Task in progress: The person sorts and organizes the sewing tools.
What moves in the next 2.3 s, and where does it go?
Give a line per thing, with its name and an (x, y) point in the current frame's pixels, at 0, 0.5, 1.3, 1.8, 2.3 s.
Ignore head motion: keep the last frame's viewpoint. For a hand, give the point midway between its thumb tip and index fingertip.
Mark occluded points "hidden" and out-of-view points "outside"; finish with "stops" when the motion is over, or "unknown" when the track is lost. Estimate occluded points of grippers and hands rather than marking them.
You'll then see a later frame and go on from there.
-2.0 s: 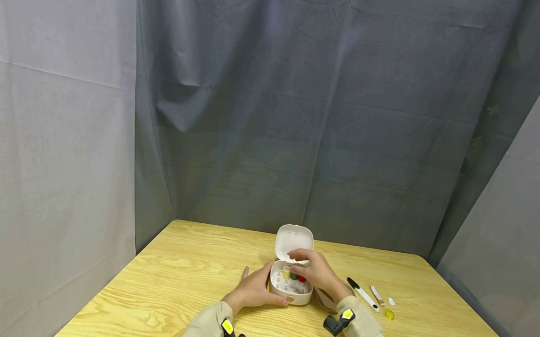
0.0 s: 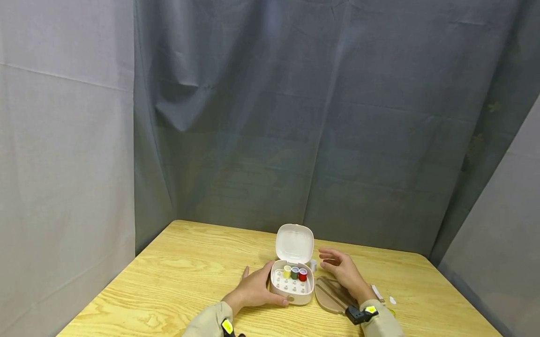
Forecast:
right hand: (327, 253) (323, 259) stops

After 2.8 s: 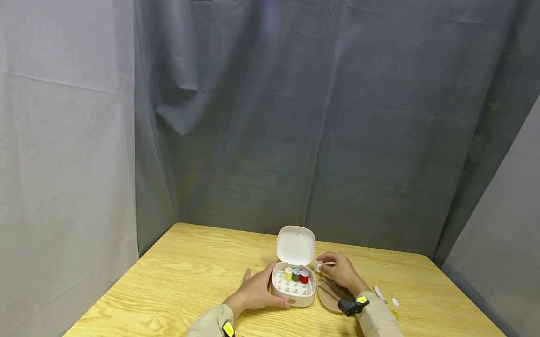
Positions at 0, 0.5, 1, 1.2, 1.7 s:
white thread spool: (319, 267) (322, 265) (326, 263) (327, 262) (325, 256)
right hand: (325, 261) (328, 260) (332, 257) (333, 256) (331, 249)

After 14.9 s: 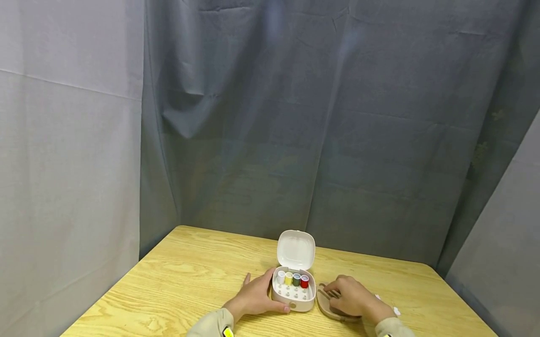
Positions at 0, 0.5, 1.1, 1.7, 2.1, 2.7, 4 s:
brown divider tray: (337, 302) (339, 298) (339, 290) (337, 283) (334, 282) (328, 281) (298, 281)
right hand: (334, 293) (336, 288) (337, 279) (335, 272) (333, 269) (328, 271) (303, 273)

